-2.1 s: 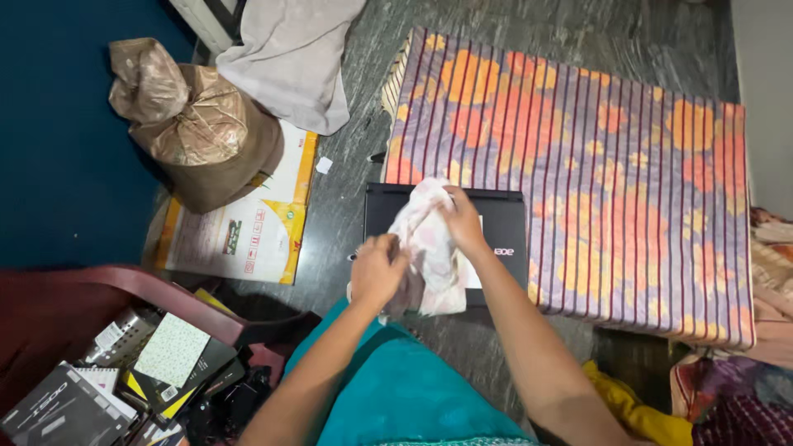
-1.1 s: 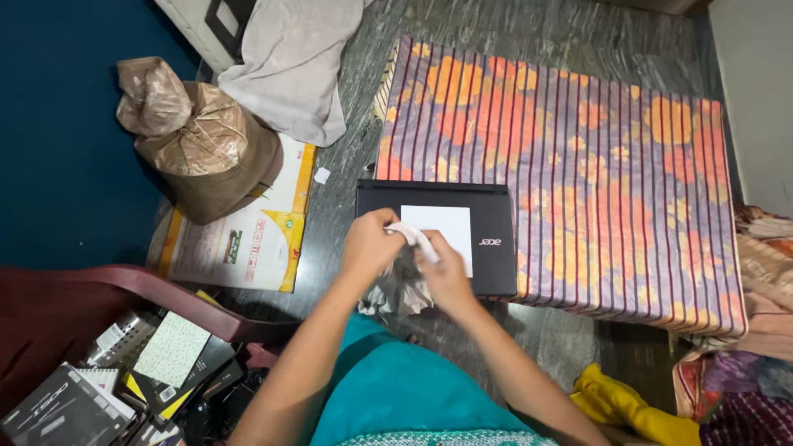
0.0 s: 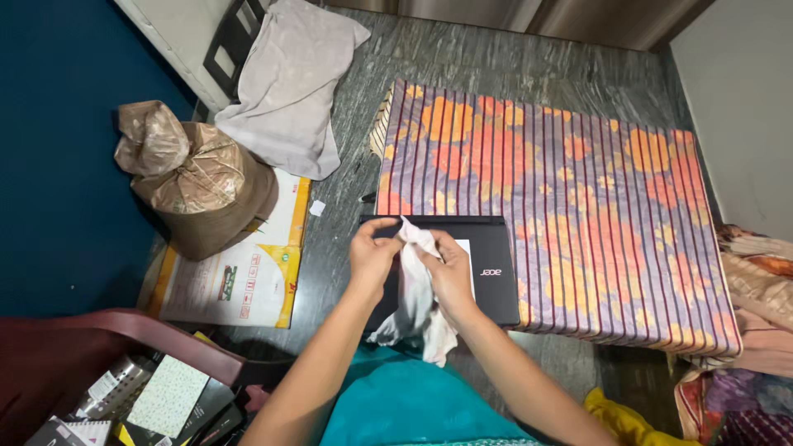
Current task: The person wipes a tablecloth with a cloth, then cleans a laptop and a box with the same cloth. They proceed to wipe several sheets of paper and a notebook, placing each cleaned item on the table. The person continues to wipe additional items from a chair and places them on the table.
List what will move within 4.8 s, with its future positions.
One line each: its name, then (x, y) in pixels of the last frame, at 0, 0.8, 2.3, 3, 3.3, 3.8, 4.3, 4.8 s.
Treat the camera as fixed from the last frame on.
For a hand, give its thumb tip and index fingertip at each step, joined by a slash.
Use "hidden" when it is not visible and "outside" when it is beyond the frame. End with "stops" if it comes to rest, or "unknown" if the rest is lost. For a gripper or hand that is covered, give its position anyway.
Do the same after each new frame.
white-pink cleaning cloth: (418, 291) (426, 293) (413, 282) (417, 296) (464, 319) (486, 328) (510, 338) (632, 399)
black Acer laptop: (440, 271) (440, 271) (440, 271) (440, 271) (440, 271) (436, 266) (456, 280) (596, 318)
left hand: (403, 240)/(400, 229) (378, 294)/(374, 251) (383, 280)/(374, 250) (378, 294)/(373, 250) (387, 308)/(370, 249) (385, 298)/(357, 276) (400, 308)/(373, 284) (525, 333)/(497, 303)
right hand: (415, 249)/(414, 240) (379, 257)/(375, 235) (366, 240)/(355, 224) (399, 238)/(389, 222) (473, 267)/(475, 244) (506, 270)/(518, 285) (527, 283)/(532, 309) (660, 339)/(655, 371)

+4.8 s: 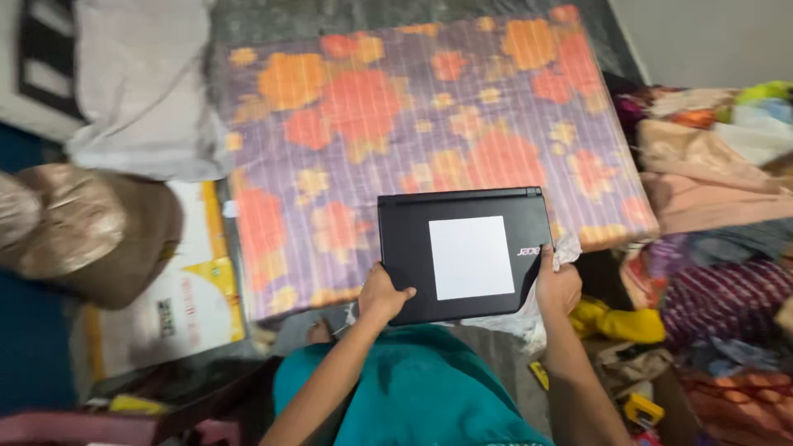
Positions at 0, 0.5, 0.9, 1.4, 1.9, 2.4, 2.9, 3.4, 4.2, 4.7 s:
white-pink cleaning cloth: (535, 310) (623, 260) (628, 251) (627, 251) (452, 253) (274, 374) (182, 432) outside outside outside
black Acer laptop: (467, 255) (575, 205) (581, 196) (589, 196) (562, 186) stops
left hand: (413, 290)/(383, 269) (520, 241)/(484, 221) (533, 236)/(498, 222) (531, 240)/(498, 222) (451, 275)/(443, 259) (264, 370)/(257, 352) (137, 431)/(153, 419) (150, 436)/(158, 432) outside outside
right hand: (545, 246)/(552, 276) (642, 199)/(646, 227) (646, 190)/(647, 211) (643, 220)/(647, 226) (416, 224)/(424, 227) (248, 357)/(249, 353) outside outside outside outside

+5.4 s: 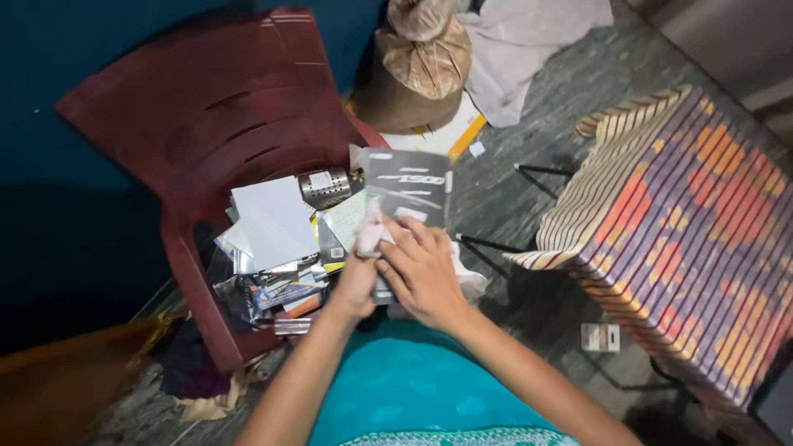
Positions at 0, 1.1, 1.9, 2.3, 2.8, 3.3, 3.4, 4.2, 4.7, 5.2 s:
white-pink cleaning cloth: (384, 242) (420, 257) (439, 188) (404, 241) (363, 227) (393, 213) (428, 172) (459, 157) (465, 289) (445, 238)
dark grey I500 owner's manual with white back: (409, 208) (438, 268) (431, 289) (407, 297) (389, 291) (396, 302) (398, 281) (397, 261) (397, 182) (386, 199)
left hand: (385, 241)/(390, 218) (420, 290)/(433, 272) (421, 283)/(432, 264) (333, 233)/(385, 219) (346, 230)/(409, 224) (373, 236)/(428, 243) (372, 227)/(429, 234) (333, 193)/(373, 200) (351, 193)/(387, 176) (308, 189)/(361, 162)
right hand: (388, 263)/(386, 241) (413, 302)/(386, 272) (454, 223)/(434, 196) (426, 280)/(388, 248) (397, 265)/(369, 243) (407, 251)/(391, 229) (427, 204)/(420, 176) (453, 183)/(454, 145) (397, 204)/(398, 177) (443, 176)/(463, 152)

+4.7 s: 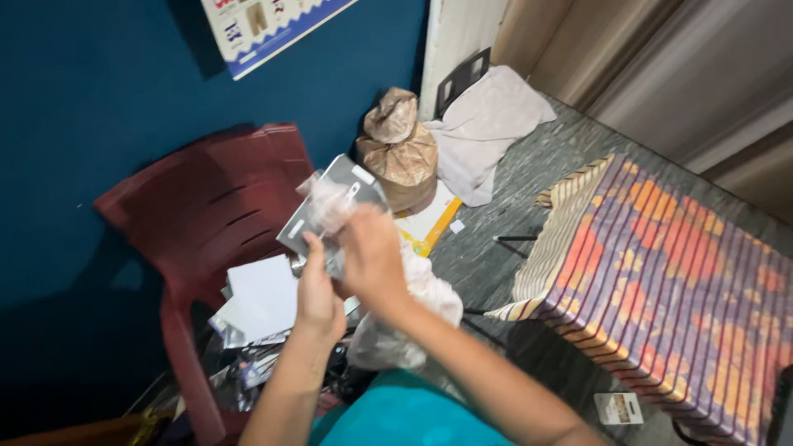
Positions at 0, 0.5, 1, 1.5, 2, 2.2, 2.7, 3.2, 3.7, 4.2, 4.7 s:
white-pink cleaning cloth: (403, 297) (384, 262) (401, 290) (384, 258) (407, 271) (358, 279) (369, 234) (402, 309) (395, 318) (398, 306) (365, 248)
dark grey I500 owner's manual with white back: (344, 225) (334, 232) (343, 232) (331, 220) (321, 215) (320, 217) (321, 211) (332, 213) (340, 219) (349, 243) (366, 217)
left hand: (315, 242)/(343, 229) (278, 237)/(319, 216) (332, 242)/(362, 234) (337, 247)/(364, 237) (309, 249)/(354, 227) (308, 251)/(347, 231) (333, 252)/(360, 240) (342, 266)/(350, 300) (330, 253)/(336, 252) (335, 251)/(364, 244) (334, 248)/(363, 229)
right hand: (343, 237)/(340, 217) (375, 214)/(387, 197) (415, 194)/(397, 201) (375, 232)/(384, 204) (392, 223)/(387, 200) (344, 310)/(335, 291) (369, 268)/(351, 234) (416, 206)/(408, 212) (397, 251)/(399, 248) (412, 239)/(408, 252) (355, 248)/(352, 214)

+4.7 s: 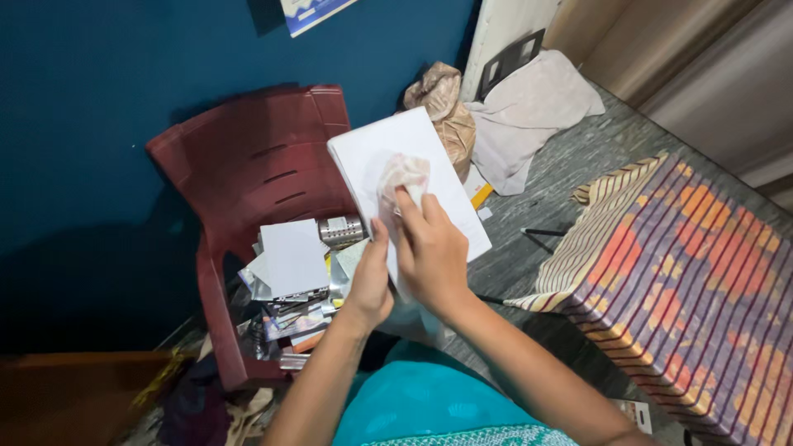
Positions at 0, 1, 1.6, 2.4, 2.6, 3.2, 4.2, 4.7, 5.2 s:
white-pink cleaning cloth: (406, 229) (435, 255) (387, 232) (407, 237) (443, 267) (391, 288) (394, 300) (409, 295) (409, 295)
dark grey I500 owner's manual with white back: (409, 198) (377, 209) (385, 228) (383, 223) (378, 221) (305, 173) (361, 204) (476, 233) (631, 258)
left hand: (374, 226)/(403, 211) (385, 248)/(395, 231) (377, 252)/(390, 238) (380, 259)/(385, 248) (376, 255)/(383, 240) (321, 206)/(314, 185) (355, 196)/(351, 186) (470, 222)/(465, 211) (587, 278)/(553, 232)
right hand: (396, 228)/(398, 193) (416, 199)/(417, 201) (382, 247)/(364, 219) (393, 211)/(378, 189) (415, 167)/(412, 159) (384, 213)/(377, 218) (400, 246)/(411, 226) (476, 315)/(511, 258) (672, 299)/(680, 289)

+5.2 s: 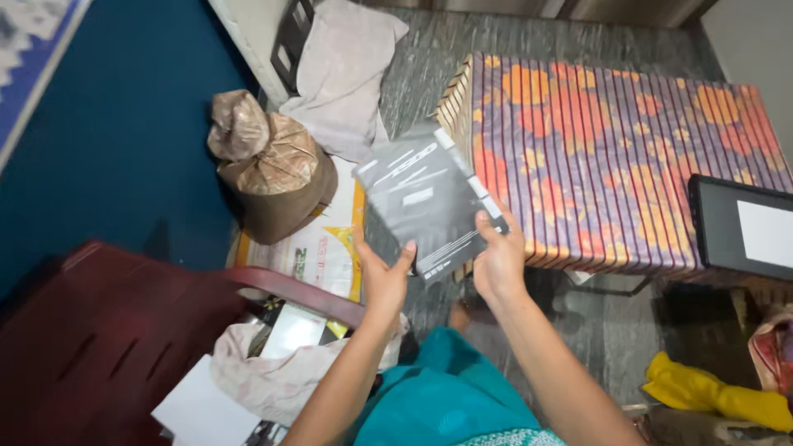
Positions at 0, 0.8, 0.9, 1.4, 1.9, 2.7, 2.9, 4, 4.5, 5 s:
dark grey I500 owner's manual with white back: (428, 202) (538, 119) (542, 121) (546, 108) (547, 107) (545, 106) (553, 102) (524, 144) (494, 196) (493, 195)
left hand: (411, 247)/(357, 228) (520, 137)/(509, 114) (518, 138)/(511, 117) (522, 125)/(522, 102) (535, 122)/(529, 111) (528, 133)/(521, 103) (529, 142)/(532, 118) (498, 168)/(493, 162) (469, 210)/(460, 213) (464, 208)/(456, 205)
right hand: (478, 215)/(482, 196) (564, 143)/(566, 130) (566, 141)/(568, 130) (569, 129)/(573, 122) (563, 134)/(581, 112) (566, 136)/(573, 115) (548, 129)/(551, 106) (548, 164)/(549, 158) (522, 201)/(520, 190) (520, 201)/(522, 194)

